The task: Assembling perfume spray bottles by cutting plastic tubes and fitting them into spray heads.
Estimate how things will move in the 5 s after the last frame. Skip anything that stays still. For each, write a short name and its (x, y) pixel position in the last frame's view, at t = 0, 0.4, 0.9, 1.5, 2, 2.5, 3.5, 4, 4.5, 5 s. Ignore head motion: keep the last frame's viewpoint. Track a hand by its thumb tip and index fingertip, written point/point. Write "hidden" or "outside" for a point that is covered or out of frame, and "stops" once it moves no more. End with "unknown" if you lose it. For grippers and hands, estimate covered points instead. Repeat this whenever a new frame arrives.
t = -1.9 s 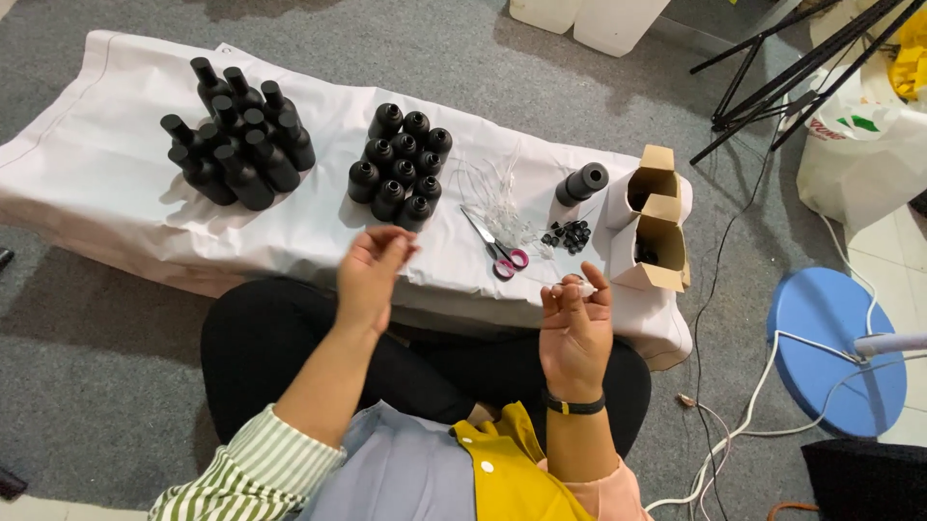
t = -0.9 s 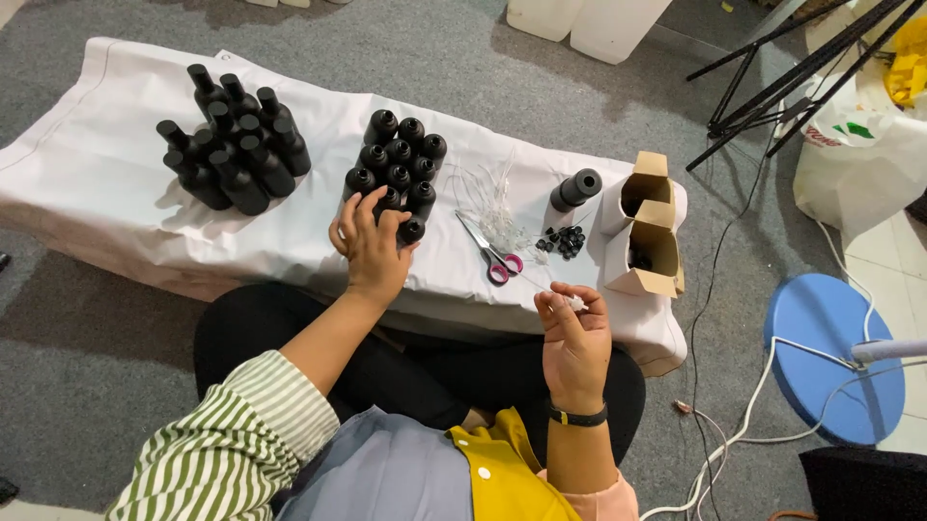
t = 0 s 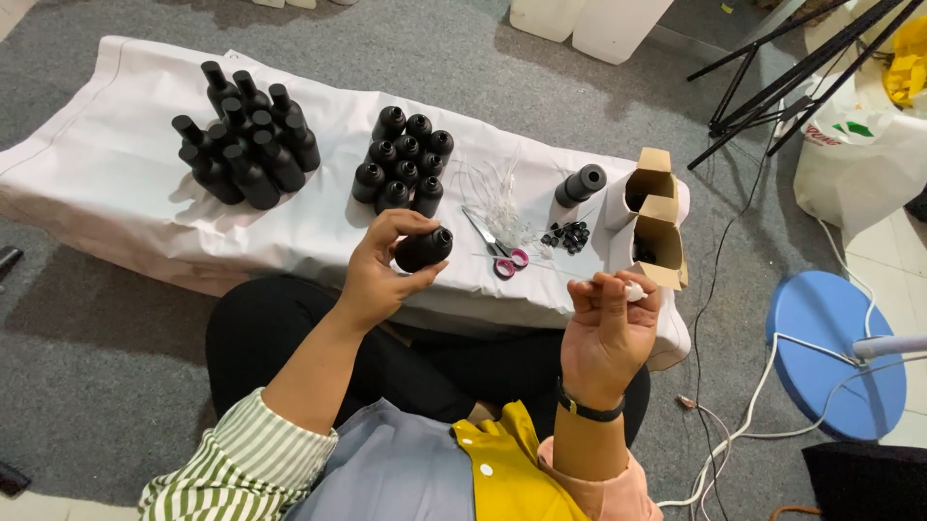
matte black bottle: (423, 250) (424, 258) (436, 295) (432, 308) (439, 312) (451, 323) (444, 322) (446, 326) (434, 322) (422, 325)
white spray pump with clear tube: (630, 291) (612, 280) (550, 293) (540, 301) (554, 308) (567, 319) (510, 345) (524, 322) (515, 326) (503, 324)
left hand: (447, 266)/(434, 228) (449, 276)/(440, 239) (456, 317)/(463, 278) (453, 332)/(462, 282) (462, 333)/(471, 288) (468, 349)/(488, 306) (459, 344)/(481, 305) (459, 349)/(480, 309) (452, 342)/(470, 305) (437, 347)/(460, 311)
right hand: (620, 286)/(624, 281) (603, 274)/(607, 269) (532, 288)/(549, 278) (524, 297)/(536, 288) (537, 303)/(550, 289) (528, 315)/(533, 311) (483, 326)/(486, 326) (501, 320)/(509, 308) (506, 325)/(497, 313) (489, 328)/(486, 314)

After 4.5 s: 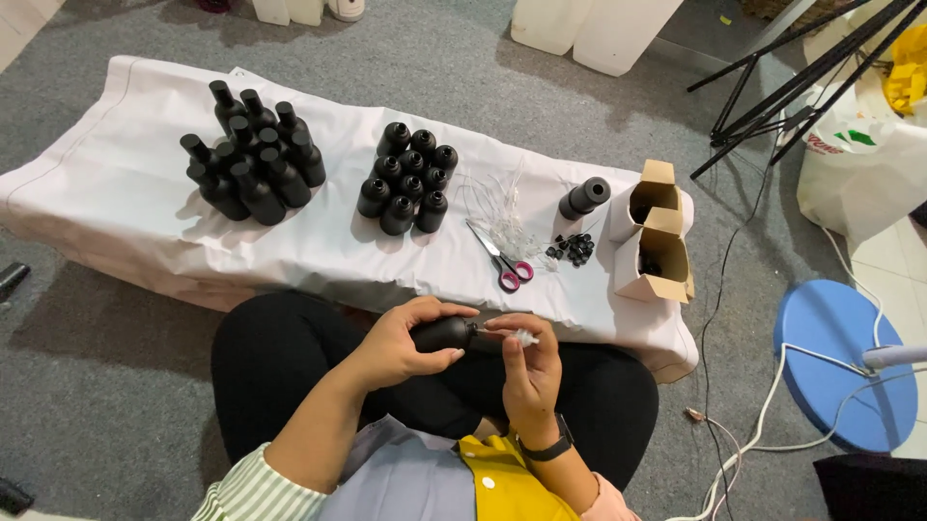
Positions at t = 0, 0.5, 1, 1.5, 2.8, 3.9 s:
matte black bottle: (442, 336) (429, 338) (434, 346) (449, 297) (462, 278) (496, 281)
white spray pump with clear tube: (523, 339) (511, 337) (489, 346) (507, 294) (511, 278) (518, 256)
left hand: (460, 355)/(477, 318) (444, 360)/(467, 324) (442, 370)/(469, 336) (468, 315)/(463, 277) (477, 273)/(470, 264) (467, 250)/(469, 264)
right hand: (514, 337)/(504, 326) (496, 341)/(493, 327) (477, 350)/(472, 342) (506, 300)/(514, 281) (514, 277)/(515, 276) (498, 285)/(498, 263)

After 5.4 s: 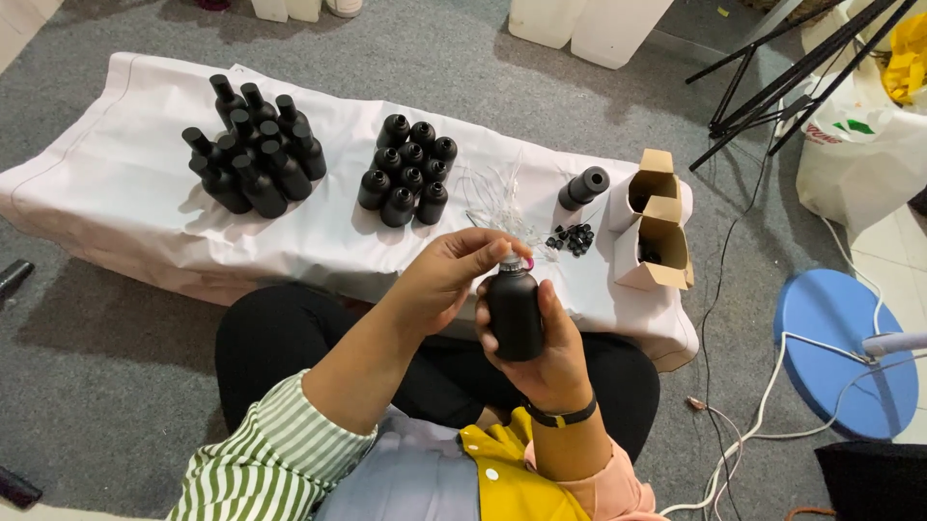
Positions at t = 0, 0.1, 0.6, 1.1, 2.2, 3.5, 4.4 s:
matte black bottle: (514, 313) (509, 305) (500, 307) (488, 324) (476, 270) (425, 250) (430, 258)
white spray pump with clear tube: (511, 262) (511, 256) (509, 261) (502, 272) (492, 227) (438, 210) (440, 220)
left hand: (506, 240)/(516, 241) (511, 241)/(516, 226) (510, 252)/(508, 244) (496, 261)/(510, 257) (489, 249)/(491, 213) (418, 207)/(453, 213) (421, 213)/(455, 220)
right hand: (548, 280)/(480, 290) (536, 285)/(491, 273) (524, 292)/(496, 273) (529, 303)/(479, 300) (520, 273)/(506, 286) (627, 192)/(633, 194) (630, 194)/(634, 191)

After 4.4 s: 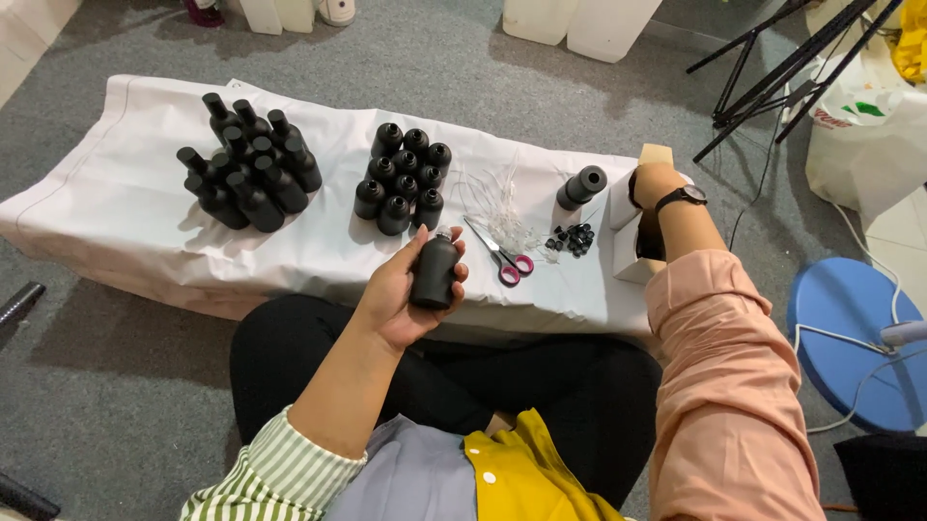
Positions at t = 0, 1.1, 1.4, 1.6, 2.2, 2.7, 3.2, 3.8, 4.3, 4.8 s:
matte black bottle: (435, 272) (443, 283) (443, 283) (440, 283) (455, 277) (457, 315) (469, 330) (470, 337) (465, 334) (462, 337)
white spray pump with clear tube: (443, 233) (458, 246) (458, 245) (457, 245) (475, 236) (482, 283) (499, 300) (504, 311) stops
small glossy black collar: hidden hidden hidden hidden (619, 156) (551, 274) (533, 294) (528, 304) (522, 300) hidden
left hand: (424, 227)/(459, 232) (446, 246)/(473, 246) (447, 248)/(473, 248) (444, 247)/(471, 249) (462, 259)/(477, 237) (468, 337)/(479, 280) (484, 355)/(490, 297) (482, 358)/(490, 309) (480, 338)/(491, 292) (479, 334)/(488, 300)
right hand: (639, 193)/(643, 190) (643, 189)/(632, 185) (634, 194)/(632, 187) (636, 196)/(635, 185) (638, 162)/(624, 138) (551, 287)/(555, 257) (546, 301)/(544, 282) (519, 315)/(520, 293) (514, 303)/(507, 291) (507, 302)/(500, 293)

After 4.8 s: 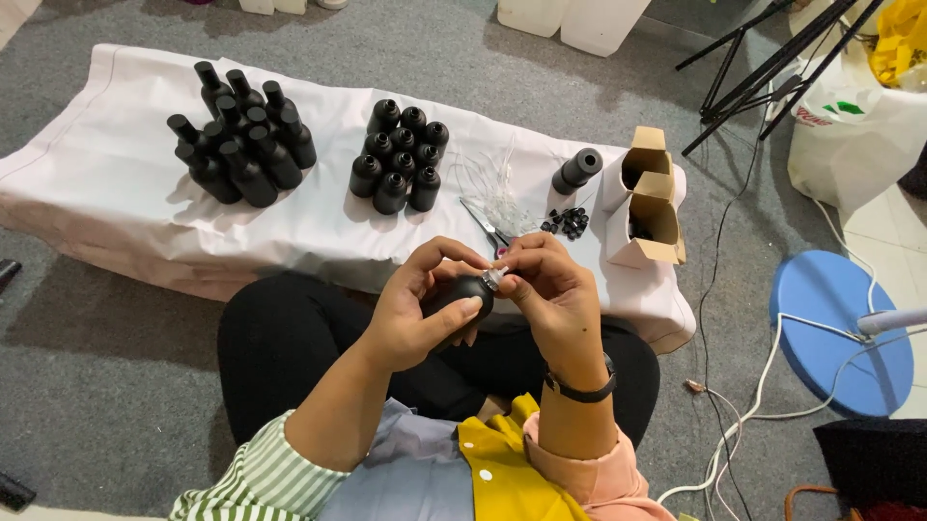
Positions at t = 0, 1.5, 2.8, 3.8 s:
matte black bottle: (458, 304) (461, 316) (463, 321) (463, 324)
left hand: (475, 302)/(484, 268) (487, 274)/(489, 286) (483, 277)/(490, 290) (486, 275)/(496, 294)
right hand: (503, 271)/(496, 264) (504, 278)/(496, 268) (506, 285)/(511, 278) (511, 282)/(505, 268)

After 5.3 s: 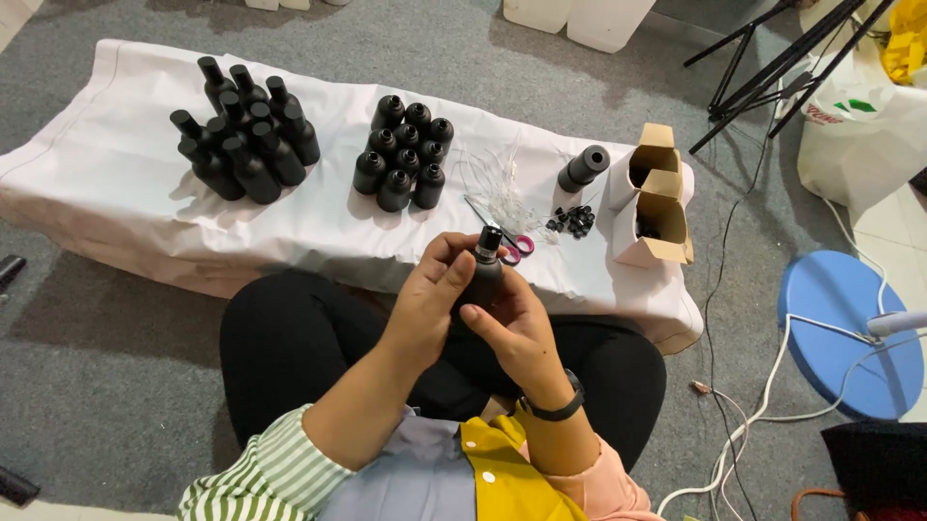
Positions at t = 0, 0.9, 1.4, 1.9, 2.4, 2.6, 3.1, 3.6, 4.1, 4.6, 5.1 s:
matte black bottle: (479, 284) (498, 307) (500, 320) (495, 315) (489, 305) (491, 304) (494, 304) (502, 275) (452, 275) (369, 277) (385, 289)
small glossy black collar: (490, 237) (504, 253) (503, 261) (492, 254) (489, 248) (493, 246) (501, 248) (515, 233) (455, 230) (364, 229) (390, 241)
left hand: (466, 253)/(478, 244) (492, 228)/(516, 262) (492, 240)/(522, 273) (469, 232)/(531, 237) (479, 228)/(475, 242) (487, 241)/(482, 238) (486, 241)/(502, 231) (497, 263)/(511, 211) (449, 252)/(454, 216) (355, 246)/(368, 215) (377, 257)/(395, 229)
right hand: (464, 305)/(472, 270) (511, 322)/(489, 288) (516, 331)/(488, 295) (510, 326)/(493, 274) (498, 319)/(477, 288) (498, 317)/(477, 294) (499, 316)/(485, 297) (503, 292)/(493, 276) (456, 310)/(462, 272) (566, 195)/(597, 152) (588, 175)/(600, 152)

